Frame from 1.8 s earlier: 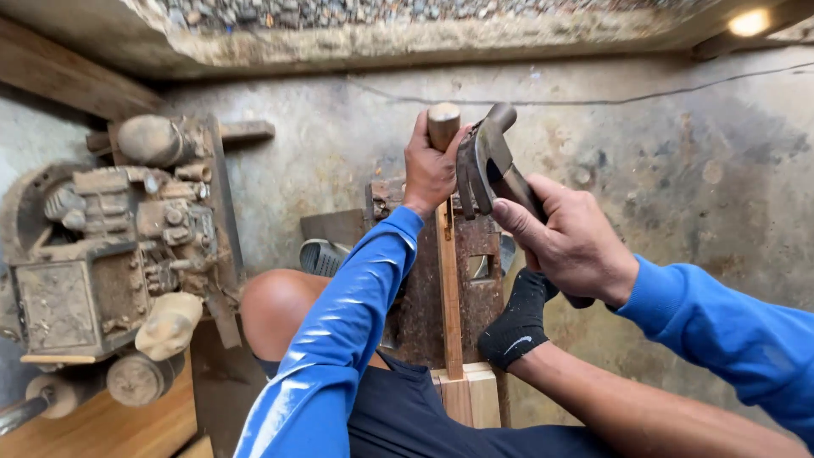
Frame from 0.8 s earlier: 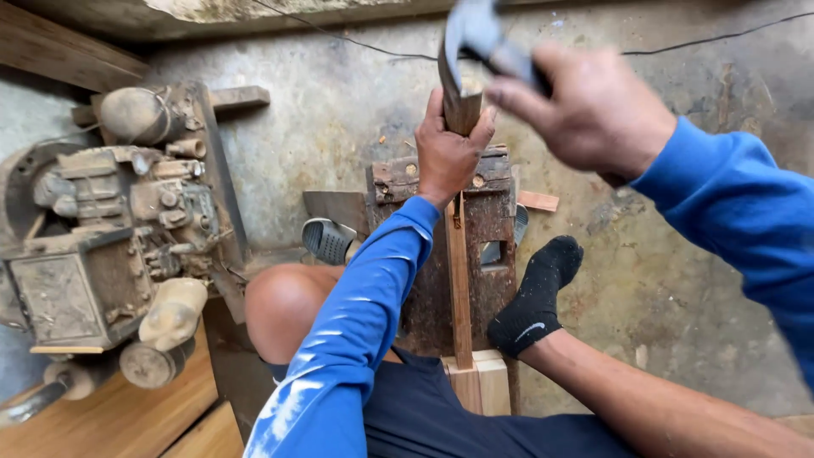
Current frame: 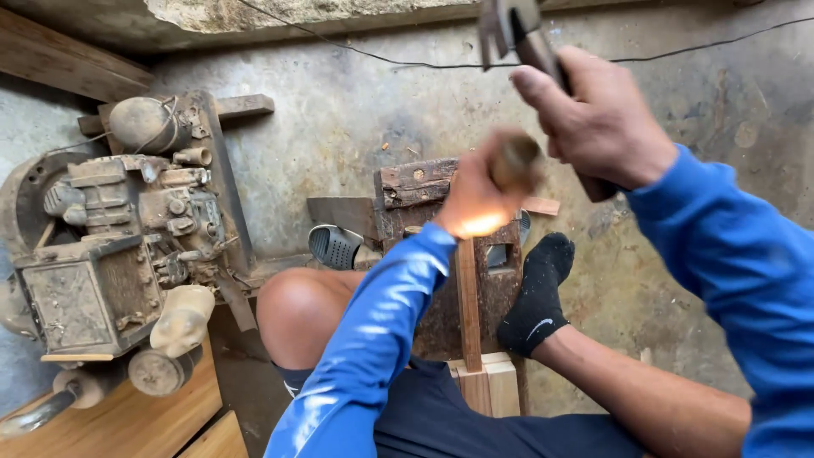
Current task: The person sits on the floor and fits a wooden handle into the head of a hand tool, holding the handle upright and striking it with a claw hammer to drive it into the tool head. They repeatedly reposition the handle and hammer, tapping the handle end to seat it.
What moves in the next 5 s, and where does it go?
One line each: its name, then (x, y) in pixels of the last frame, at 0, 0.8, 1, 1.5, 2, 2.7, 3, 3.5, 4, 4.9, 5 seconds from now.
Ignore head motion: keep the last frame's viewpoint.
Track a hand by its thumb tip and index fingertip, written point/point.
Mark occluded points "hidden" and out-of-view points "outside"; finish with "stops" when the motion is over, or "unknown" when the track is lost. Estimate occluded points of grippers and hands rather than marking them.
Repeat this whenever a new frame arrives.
claw hammer: (541, 61) (621, 99) (533, 173) (544, 55) (497, 91) (508, 61) (552, 98) (732, 385) (731, 401) (650, 345) (672, 323)
wooden-handled chisel: (506, 172) (482, 163) (480, 186) (469, 136) (454, 124) (464, 134) (515, 197) (460, 221) (420, 197) (481, 155) (496, 155)
left hand: (539, 173)/(530, 141) (514, 152)/(495, 126) (519, 173)/(496, 138) (500, 122)/(478, 102) (479, 110)/(462, 95) (493, 122)/(473, 109) (542, 223)/(549, 188) (455, 230)/(459, 216) (469, 189)/(437, 162) (526, 151)/(501, 127) (537, 153)/(517, 125)
right hand: (516, 78)/(540, 100) (578, 117)/(584, 125) (545, 190)/(569, 165) (514, 113)/(552, 104) (481, 100)/(512, 97) (486, 99)/(524, 96) (531, 122)/(561, 127) (697, 400)/(696, 391) (711, 412)/(700, 416) (630, 369)/(636, 357) (647, 336)/(652, 321)

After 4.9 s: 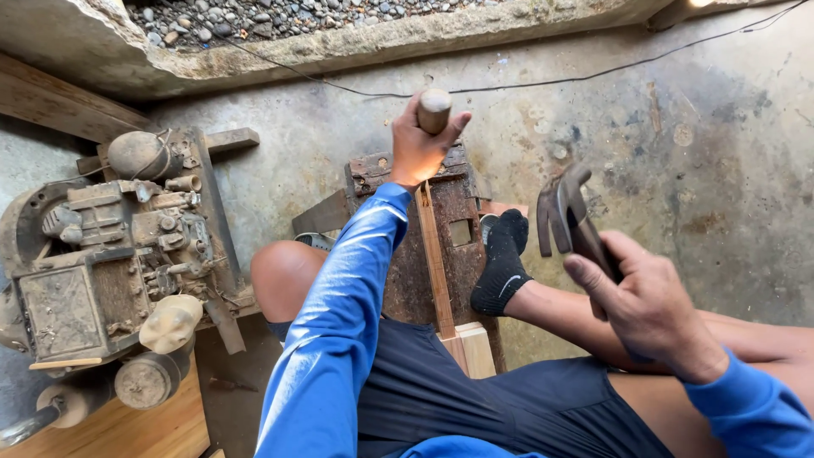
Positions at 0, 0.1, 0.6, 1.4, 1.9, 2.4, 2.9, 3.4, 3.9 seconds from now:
claw hammer: (585, 242) (591, 207) (472, 52) (495, 33) (450, 60) (445, 63) (452, 28) (569, 139) (585, 316)
wooden-handled chisel: (431, 125) (443, 122) (434, 109) (431, 104) (424, 115) (425, 110) (423, 114) (458, 205) (437, 186)
left hand: (466, 114)/(445, 100) (475, 115)/(457, 96) (461, 100)/(444, 78) (457, 87)/(440, 84) (451, 93)/(437, 93) (448, 92)/(433, 97) (449, 98)/(434, 103) (493, 245)/(486, 218) (440, 205)/(441, 192)
right hand: (572, 264)/(578, 260) (572, 218)/(579, 216) (449, 77)/(479, 71) (450, 35)/(475, 45) (441, 55)/(466, 66) (428, 47)/(452, 62) (430, 59)/(452, 63) (556, 153)/(564, 163) (574, 321)/(559, 300)

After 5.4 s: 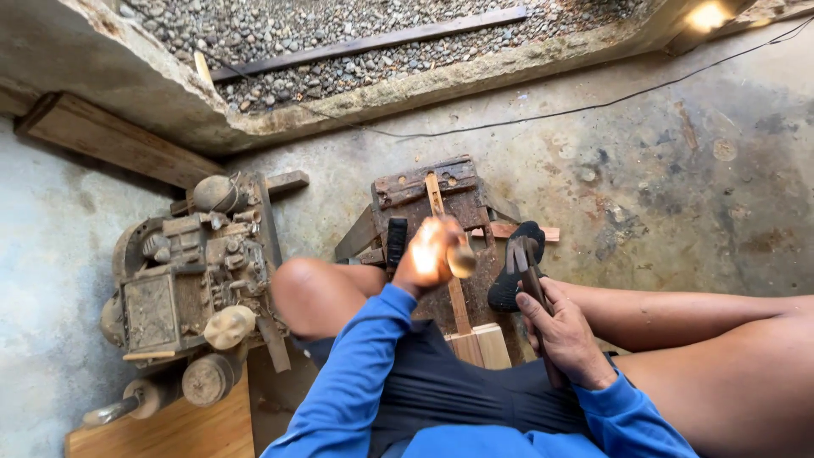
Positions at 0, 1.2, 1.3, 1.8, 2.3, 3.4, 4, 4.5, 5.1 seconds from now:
claw hammer: (533, 290) (488, 310) (506, 339) (490, 296) (494, 338) (532, 304) (540, 295) (526, 300) (496, 202)
wooden-handled chisel: (457, 254) (450, 259) (450, 256) (450, 254) (452, 255) (447, 180) (391, 145) (419, 140) (440, 173)
left hand: (455, 255)/(457, 234) (468, 266)/(469, 256) (469, 266)/(469, 256) (468, 266)/(469, 256) (469, 264)/(469, 254) (444, 195)/(447, 183) (423, 145)/(414, 139) (447, 138)/(434, 136) (464, 177)/(452, 162)
right hand: (522, 300)/(517, 290) (499, 315)/(503, 297) (498, 334)/(505, 320) (504, 294)/(507, 287) (499, 318)/(496, 313) (514, 313)/(532, 296) (517, 303)/(526, 295) (503, 308)/(517, 295) (466, 211)/(476, 193)

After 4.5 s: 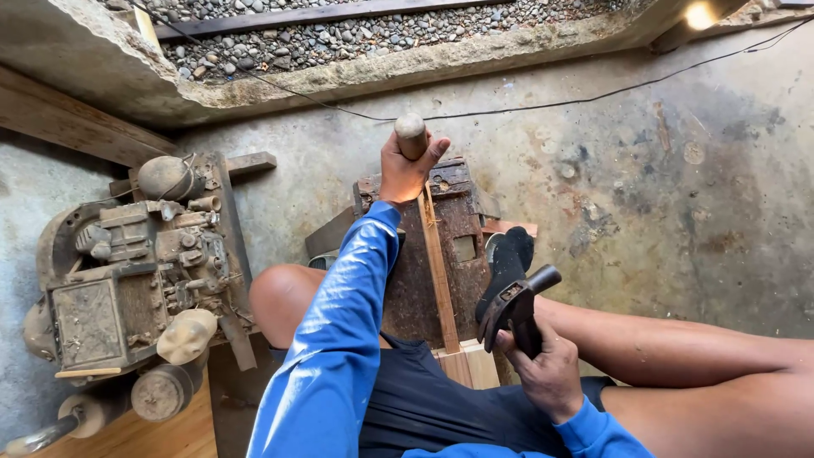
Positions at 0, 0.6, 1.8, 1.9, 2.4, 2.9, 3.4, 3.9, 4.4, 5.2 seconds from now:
claw hammer: (524, 326) (504, 233) (509, 209) (508, 203) (497, 190) (528, 264) (560, 292) (543, 294) (531, 294) (527, 215)
wooden-handled chisel: (412, 146) (436, 186) (436, 186) (436, 186) (437, 184) (438, 194) (425, 187) (408, 182) (416, 184) (430, 199)
black-handled chisel: hidden hidden (412, 242) (421, 310) stops
left hand: (443, 143)/(427, 138) (461, 188)/(446, 169) (426, 222)/(376, 207) (441, 214)/(382, 164) (451, 198)/(450, 179) (465, 198)/(451, 189) (446, 204)/(429, 166) (439, 200)/(417, 165) (441, 202)/(418, 166) (455, 211)/(435, 180)
right hand: (500, 335)/(514, 319) (472, 243)/(481, 219) (492, 226)/(511, 224) (494, 222)/(510, 218) (477, 209)/(497, 205) (512, 271)/(513, 281) (560, 293)/(545, 304) (538, 292)/(527, 305) (521, 297)/(515, 308) (513, 241)/(503, 225)

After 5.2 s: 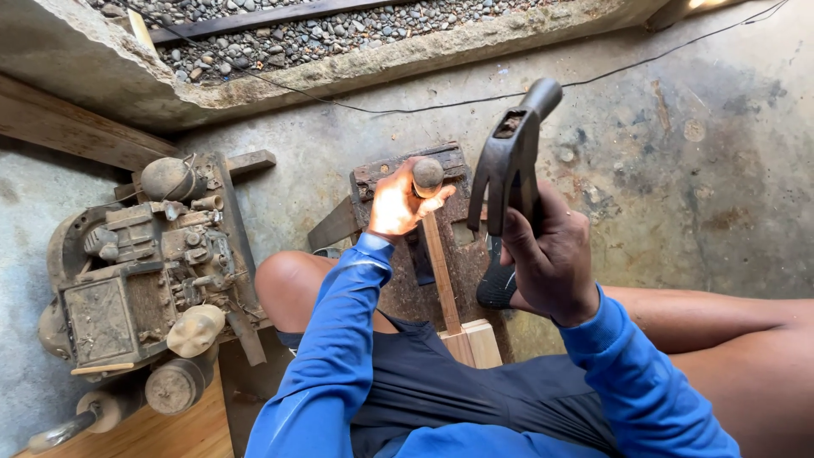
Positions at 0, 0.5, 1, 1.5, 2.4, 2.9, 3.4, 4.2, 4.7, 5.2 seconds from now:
claw hammer: (519, 184) (474, 191) (520, 209) (461, 211) (518, 309) (526, 295) (527, 295) (524, 294) (521, 287) (516, 282)
wooden-handled chisel: (426, 181) (418, 178) (427, 183) (431, 199) (424, 148) (470, 176) (453, 237) stops
black-handled chisel: (417, 252) (417, 252) (417, 252) (417, 252) (417, 252) (417, 252) (427, 202) (388, 145) (405, 135) (415, 138)
left hand: (451, 194)/(431, 164) (435, 189)/(429, 161) (438, 192)/(430, 165) (445, 199)/(440, 172) (440, 136)/(432, 134) (481, 129)/(460, 111) (416, 187)/(380, 183) (382, 146)/(374, 141) (437, 163)/(422, 158) (443, 167)/(428, 163)
right hand: (505, 210)/(497, 198) (459, 221)/(484, 201) (456, 228)/(480, 207) (460, 220)/(482, 218) (513, 306)/(506, 327) (523, 295)/(515, 312) (523, 294)/(515, 312) (522, 290)/(511, 308) (516, 286)/(507, 304) (512, 283)/(504, 301)

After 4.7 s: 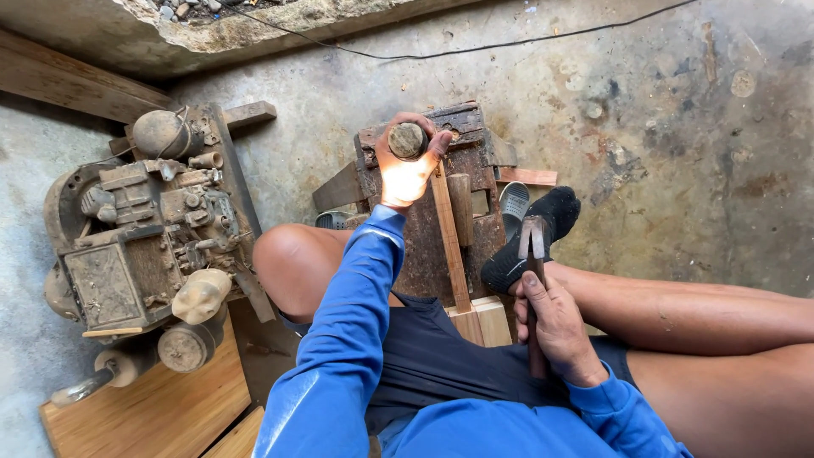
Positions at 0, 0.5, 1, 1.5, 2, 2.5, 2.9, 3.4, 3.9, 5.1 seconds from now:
claw hammer: (534, 277) (529, 272) (520, 250) (480, 172) (492, 174) (531, 212) (537, 226) (529, 231) (488, 193) (541, 247)
black-handled chisel: (410, 144) (419, 147) (430, 152) (442, 163) (444, 165) (393, 148) (417, 177) (431, 178) (445, 181) (407, 134)
left hand: (448, 137)/(430, 131) (454, 142)/(437, 137) (462, 146)/(445, 140) (457, 154)/(451, 135) (460, 148)/(449, 128) (433, 118)/(418, 117) (453, 151)/(439, 147) (461, 154)/(449, 150) (461, 164)/(460, 141) (444, 116)/(419, 98)
right hand: (530, 277)/(518, 294) (525, 274)/(514, 291) (514, 261)/(511, 270) (463, 196)/(497, 190) (468, 208)/(496, 191) (506, 235)/(509, 230) (517, 249)/(518, 246) (492, 246)/(505, 231) (481, 216)/(504, 205) (524, 260)/(526, 269)

